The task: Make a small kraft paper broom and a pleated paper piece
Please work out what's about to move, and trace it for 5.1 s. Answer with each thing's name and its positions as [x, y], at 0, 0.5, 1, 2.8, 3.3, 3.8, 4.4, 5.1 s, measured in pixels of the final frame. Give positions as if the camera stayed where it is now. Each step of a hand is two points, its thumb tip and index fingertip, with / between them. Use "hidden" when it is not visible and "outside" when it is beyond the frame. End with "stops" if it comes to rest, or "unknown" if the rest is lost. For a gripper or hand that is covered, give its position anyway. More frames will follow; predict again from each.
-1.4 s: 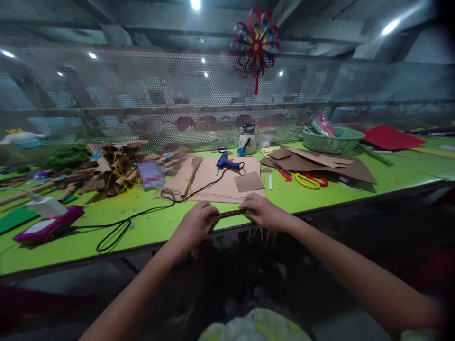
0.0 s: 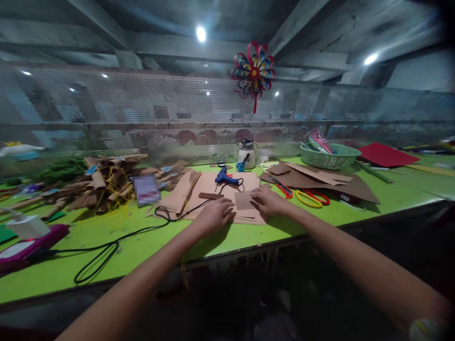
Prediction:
small kraft paper square: [245, 200] [250, 202] [249, 199] [225, 231] [225, 234] [231, 236] [233, 229] [230, 232]
left hand: [236, 213]/[238, 210] [237, 203]/[239, 201] [239, 205]/[239, 200] [227, 218]/[228, 231] [231, 222]/[231, 229] [231, 226]/[228, 230] [225, 219]/[230, 214] [227, 216]/[227, 220]
right hand: [255, 204]/[253, 202] [262, 199]/[259, 200] [255, 195]/[259, 198] [236, 217]/[235, 214] [236, 220]/[235, 217] [233, 224]/[233, 222] [241, 217]/[237, 212] [239, 220]/[235, 216]

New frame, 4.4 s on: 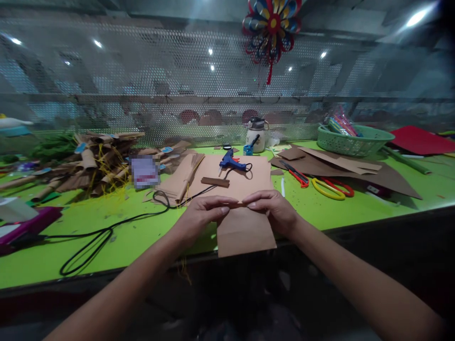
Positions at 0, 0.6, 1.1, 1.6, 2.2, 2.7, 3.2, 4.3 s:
left hand: [231, 211]/[237, 205] [234, 208]/[234, 211] [239, 213]/[237, 219] unknown
right hand: [251, 209]/[246, 202] [248, 213]/[243, 208] [247, 213]/[241, 208] [246, 212]/[242, 209] [247, 212]/[243, 209] [245, 214]/[239, 210] [250, 212]/[247, 208] [242, 213]/[244, 213]

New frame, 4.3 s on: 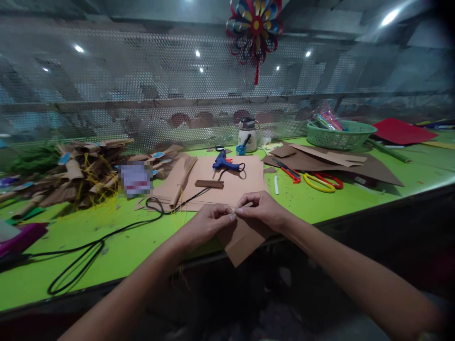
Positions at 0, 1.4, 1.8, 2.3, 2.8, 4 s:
small kraft paper square: [242, 236] [241, 238] [240, 234] [240, 231] [242, 231] [233, 232]
left hand: [241, 216]/[236, 226] [239, 218]/[228, 228] [237, 216]/[226, 226] [235, 212]/[227, 227] [235, 217]/[225, 230] [234, 214]/[227, 221]
right hand: [237, 214]/[239, 213] [236, 211]/[240, 214] [241, 198]/[249, 207] [239, 206]/[245, 208] [241, 201]/[246, 206] [241, 212]/[242, 216]

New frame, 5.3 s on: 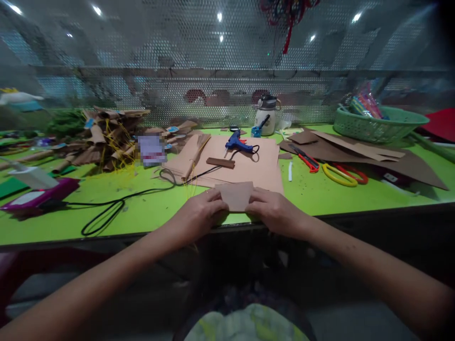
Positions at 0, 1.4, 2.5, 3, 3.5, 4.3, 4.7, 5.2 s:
small kraft paper square: [235, 197] [236, 198] [237, 198] [234, 198] [231, 199] [240, 225] stops
right hand: [253, 209]/[248, 215] [252, 206]/[251, 208] [265, 209]/[252, 213] [265, 219]/[260, 223] [258, 215]/[261, 220] [258, 205]/[254, 207] [249, 207]/[245, 211] [250, 208]/[250, 211]

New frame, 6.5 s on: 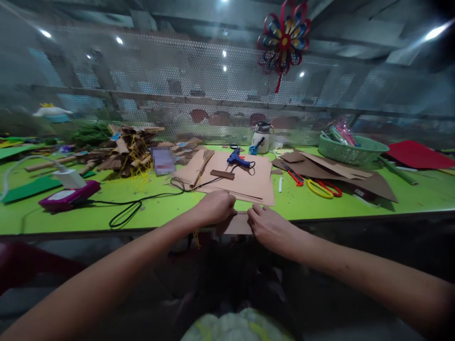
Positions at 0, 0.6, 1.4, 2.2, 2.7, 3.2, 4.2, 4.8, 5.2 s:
small kraft paper square: [239, 224] [237, 218] [238, 175] [234, 208] [234, 207] [234, 208] [235, 209] [235, 209] [236, 221]
left hand: [237, 213]/[230, 211] [231, 206]/[226, 206] [229, 181]/[232, 186] [223, 216]/[226, 222] [221, 213]/[222, 216] [221, 213]/[220, 217] [216, 221]/[217, 226] [221, 204]/[222, 208] [229, 210]/[228, 214]
right hand: [254, 231]/[254, 228] [244, 204]/[240, 202] [248, 180]/[243, 185] [245, 215]/[242, 220] [246, 213]/[245, 216] [248, 214]/[246, 217] [256, 220]/[252, 226] [251, 203]/[246, 205] [247, 212]/[243, 214]

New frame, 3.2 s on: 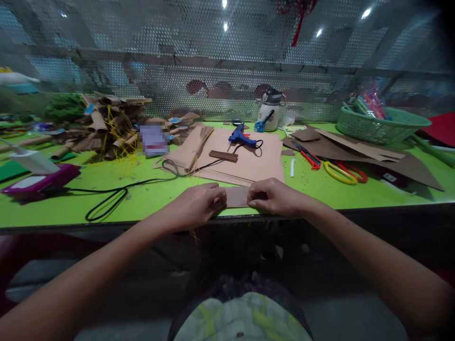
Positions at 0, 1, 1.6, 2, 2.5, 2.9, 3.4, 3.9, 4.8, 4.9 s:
small kraft paper square: [237, 197] [237, 198] [238, 202] [239, 213] [239, 215] [244, 215] [238, 215] [242, 216] [236, 187] [238, 189]
left hand: [221, 203]/[220, 208] [214, 214]/[216, 219] [219, 195]/[221, 200] [231, 200]/[229, 204] [230, 204]/[228, 210] [231, 219]/[231, 218] [234, 198]/[233, 201] [233, 208]/[230, 211] [223, 188]/[222, 192] [224, 193]/[224, 196]
right hand: [253, 204]/[250, 207] [263, 212]/[259, 219] [260, 194]/[252, 197] [253, 202]/[247, 204] [254, 207]/[252, 208] [258, 214]/[260, 214] [256, 212]/[259, 213] [257, 206]/[256, 208] [245, 187]/[245, 195] [248, 189]/[246, 196]

